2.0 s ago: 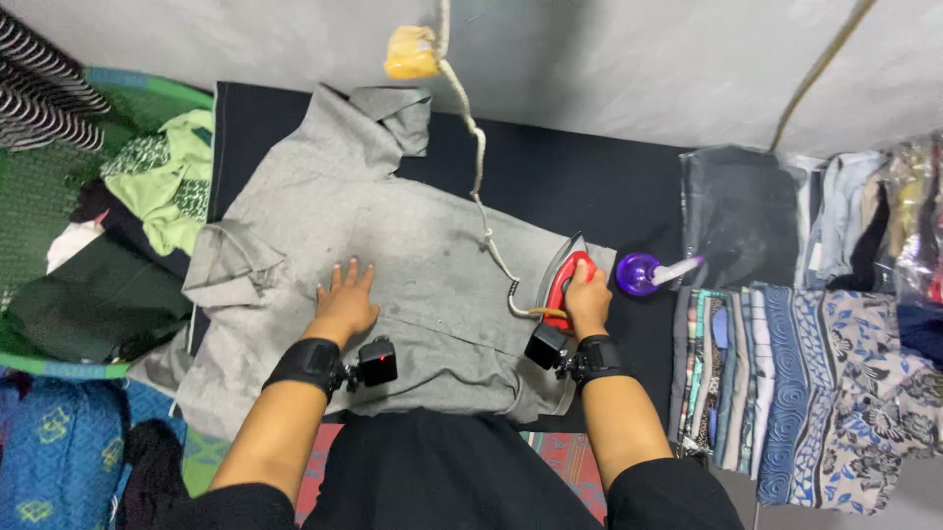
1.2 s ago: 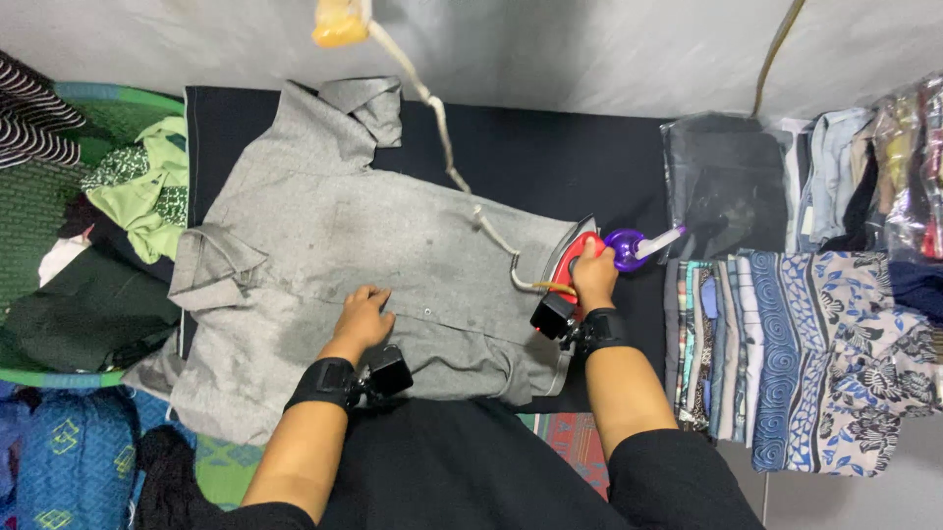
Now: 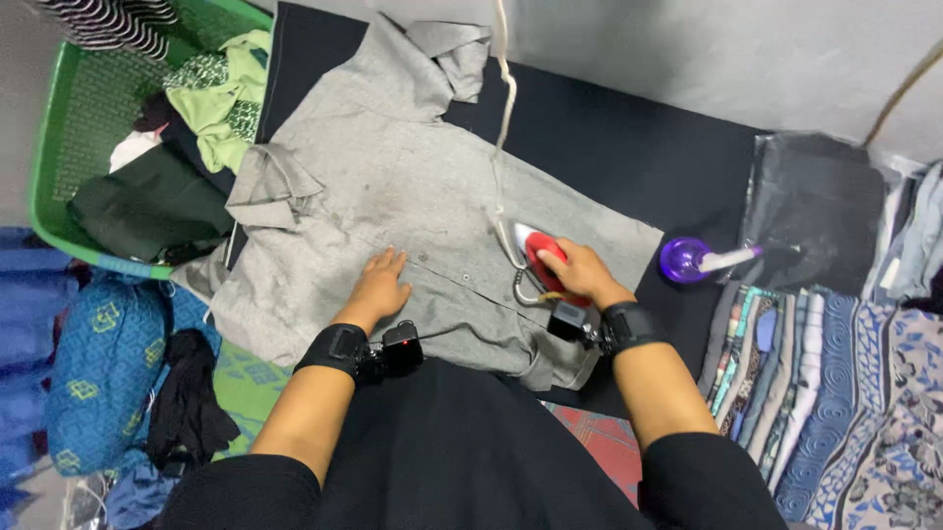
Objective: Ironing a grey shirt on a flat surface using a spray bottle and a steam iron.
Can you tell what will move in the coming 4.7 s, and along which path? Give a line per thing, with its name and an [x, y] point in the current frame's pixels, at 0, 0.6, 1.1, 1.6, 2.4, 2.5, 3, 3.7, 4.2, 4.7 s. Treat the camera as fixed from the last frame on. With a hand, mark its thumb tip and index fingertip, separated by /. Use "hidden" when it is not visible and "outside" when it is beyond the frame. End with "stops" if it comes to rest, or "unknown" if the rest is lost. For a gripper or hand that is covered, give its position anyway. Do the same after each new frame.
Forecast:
red steam iron: [550, 262] [470, 250] [547, 278] [577, 299] [450, 212] [432, 211] [399, 196] [412, 207] [432, 180] [413, 160]
left hand: [407, 288]/[403, 252] [387, 274]/[388, 246] [396, 273]/[393, 238] [396, 262]/[393, 231] [318, 212]/[316, 198] [306, 202]/[297, 183] [288, 185]/[280, 183] [285, 184]/[278, 180] [357, 214]/[354, 182] [361, 236]/[359, 191]
right hand: [542, 253]/[546, 246] [457, 249]/[461, 244] [542, 273]/[547, 268] [575, 290]/[581, 283] [441, 204]/[449, 199] [419, 205]/[431, 207] [393, 202]/[405, 200] [406, 211]/[417, 212] [426, 174]/[445, 173] [402, 138]/[423, 137]

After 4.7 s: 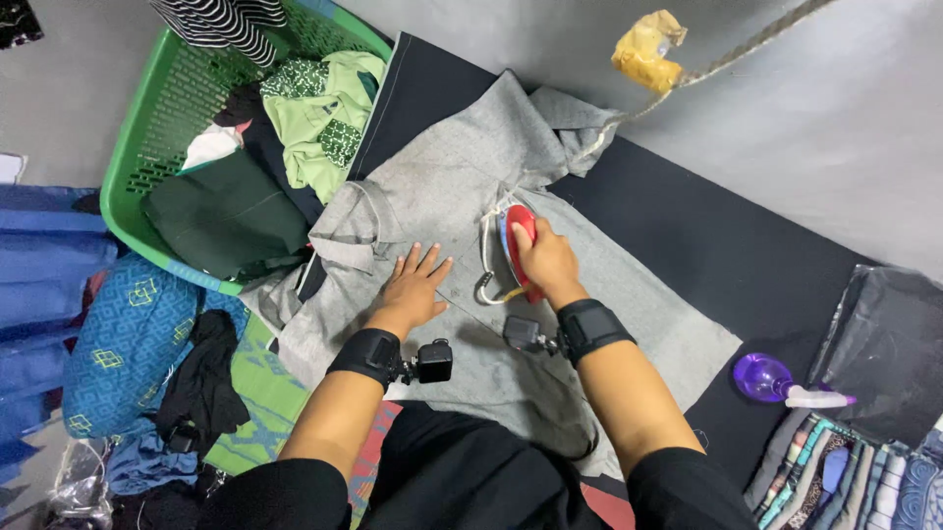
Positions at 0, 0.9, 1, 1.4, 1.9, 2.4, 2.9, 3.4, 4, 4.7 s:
red steam iron: [520, 247] [595, 284] [608, 301] [666, 358] [694, 396] [686, 409] [678, 413] [643, 394] [601, 369] [535, 296]
left hand: [445, 306]/[451, 258] [441, 301]/[460, 259] [441, 302]/[461, 259] [464, 322]/[482, 280] [492, 355]/[503, 318] [486, 349]/[502, 309] [487, 361]/[508, 315] [469, 367]/[491, 327] [450, 358]/[467, 319] [429, 308]/[432, 294]
right hand: [516, 227]/[534, 223] [603, 270]/[611, 278] [618, 285]/[628, 291] [688, 342]/[689, 350] [721, 385]/[717, 396] [712, 398]/[715, 407] [693, 401]/[684, 407] [644, 388]/[642, 379] [596, 366]/[600, 354] [533, 288]/[538, 283]

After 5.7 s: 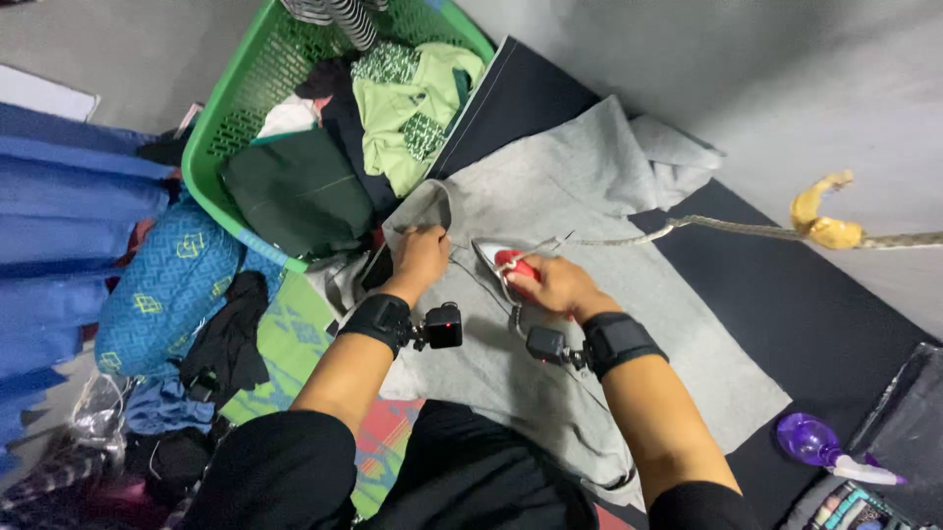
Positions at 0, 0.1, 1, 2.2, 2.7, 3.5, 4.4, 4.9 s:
red steam iron: [516, 271] [515, 265] [552, 277] [477, 200] [485, 187] [562, 249] [530, 207] [517, 197]
left hand: [447, 241]/[442, 240] [448, 237]/[442, 237] [449, 231]/[438, 217] [450, 230]/[437, 189] [450, 230]/[434, 188] [475, 190]/[482, 175] [471, 177]/[460, 165] [457, 178]/[442, 175]
right hand: [510, 278]/[515, 271] [506, 273]/[512, 265] [547, 278]/[559, 272] [465, 204]/[488, 211] [473, 195]/[495, 199] [561, 247]/[568, 240] [530, 207]/[544, 199] [511, 199]/[517, 188]

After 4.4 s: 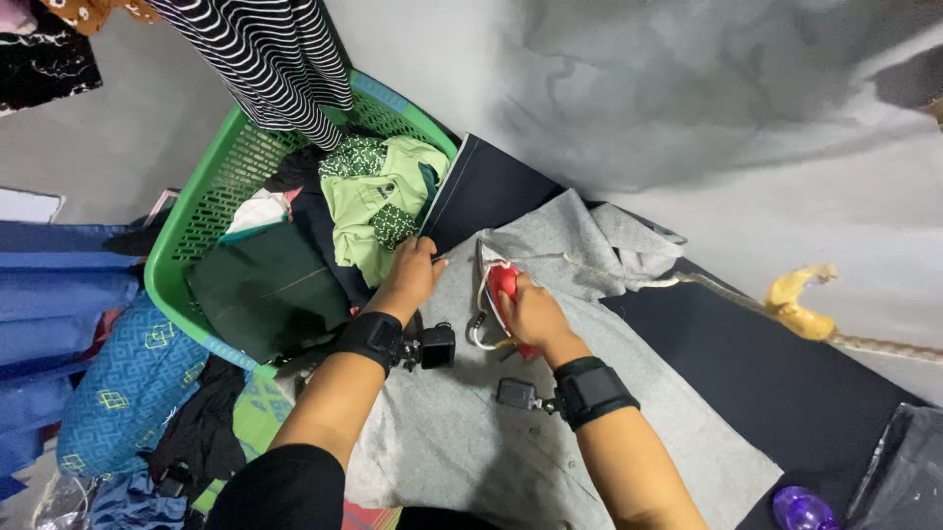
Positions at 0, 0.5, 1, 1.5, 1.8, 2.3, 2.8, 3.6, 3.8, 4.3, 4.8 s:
red steam iron: [504, 293] [489, 287] [485, 272] [569, 354] [583, 351] [621, 383] [627, 380] [669, 439] [671, 426] [713, 491] [745, 528]
left hand: [445, 260]/[432, 249] [431, 260]/[416, 257] [430, 269]/[437, 258] [491, 301]/[500, 255] [515, 317]/[514, 250] [555, 334]/[554, 260] [557, 347]/[555, 270] [537, 397]/[560, 336] [532, 410]/[551, 352] [540, 433]/[566, 393] [548, 460]/[574, 419]
right hand: [503, 294]/[518, 283] [483, 291]/[490, 276] [481, 269]/[495, 254] [568, 355]/[583, 347] [583, 353]/[599, 354] [625, 383]/[639, 381] [630, 383]/[644, 378] [672, 442]/[680, 434] [677, 430]/[692, 424] [728, 490]/[739, 491] [765, 526]/outside

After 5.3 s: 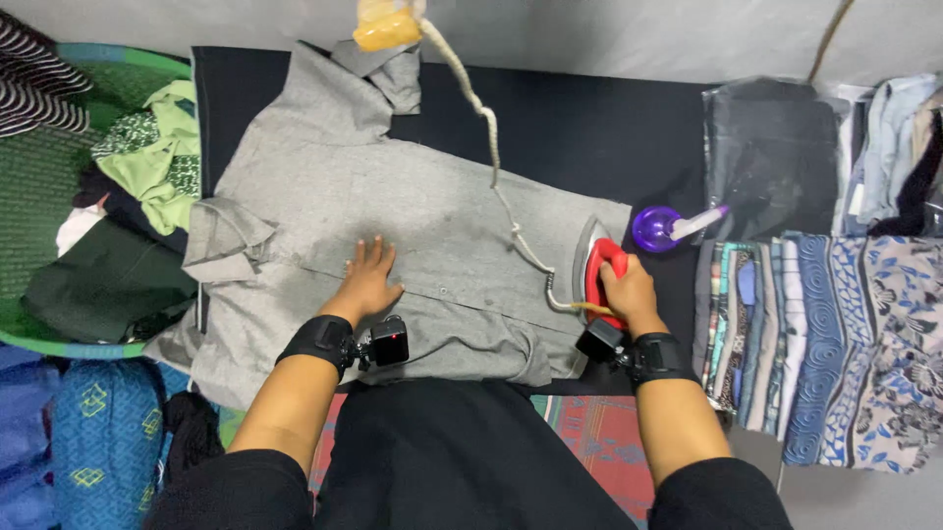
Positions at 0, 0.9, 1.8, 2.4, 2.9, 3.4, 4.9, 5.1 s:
red steam iron: [601, 272] [428, 272] [406, 238] [338, 226] [316, 222] [341, 226] [576, 293] [581, 312]
left hand: [398, 292]/[395, 246] [355, 308]/[322, 263] [264, 259]/[242, 243] [256, 249]/[249, 248] [251, 249]/[251, 252] [258, 229]/[247, 241] [415, 299]/[416, 258] [396, 310]/[393, 263]
right hand: [604, 264]/[617, 259] [445, 280]/[434, 271] [421, 245]/[415, 230] [355, 236]/[352, 229] [329, 237]/[321, 224] [356, 235]/[346, 221] [586, 300]/[580, 284] [597, 324]/[588, 312]

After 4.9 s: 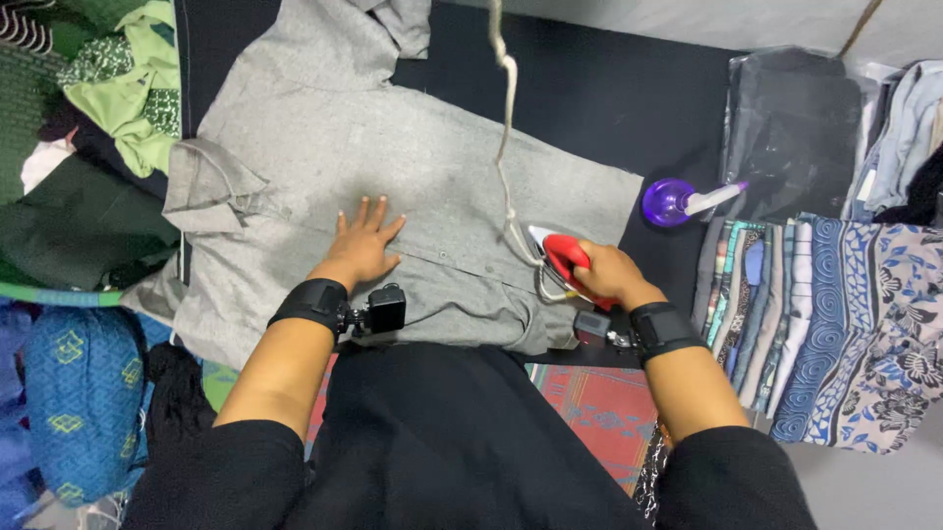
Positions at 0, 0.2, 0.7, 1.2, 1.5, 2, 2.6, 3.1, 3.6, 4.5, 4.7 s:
red steam iron: [567, 262] [570, 282] [564, 301] [540, 262] [506, 253] [517, 242] [431, 187] [421, 154] [512, 196] [606, 240] [612, 250]
left hand: [399, 259]/[403, 217] [380, 270]/[378, 221] [373, 276]/[369, 227] [372, 274]/[368, 226] [372, 275]/[371, 229] [371, 266]/[371, 224] [369, 260]/[370, 224] [375, 259]/[374, 222] [392, 250]/[384, 221] [434, 248]/[438, 200] [434, 248]/[438, 199]
right hand: [576, 270]/[572, 253] [585, 295]/[577, 282] [575, 318]/[573, 304] [555, 272]/[547, 258] [520, 264]/[507, 251] [528, 249]/[519, 235] [435, 186]/[444, 168] [414, 148]/[432, 133] [511, 188]/[527, 180] [615, 228]/[629, 233] [621, 236]/[634, 238]

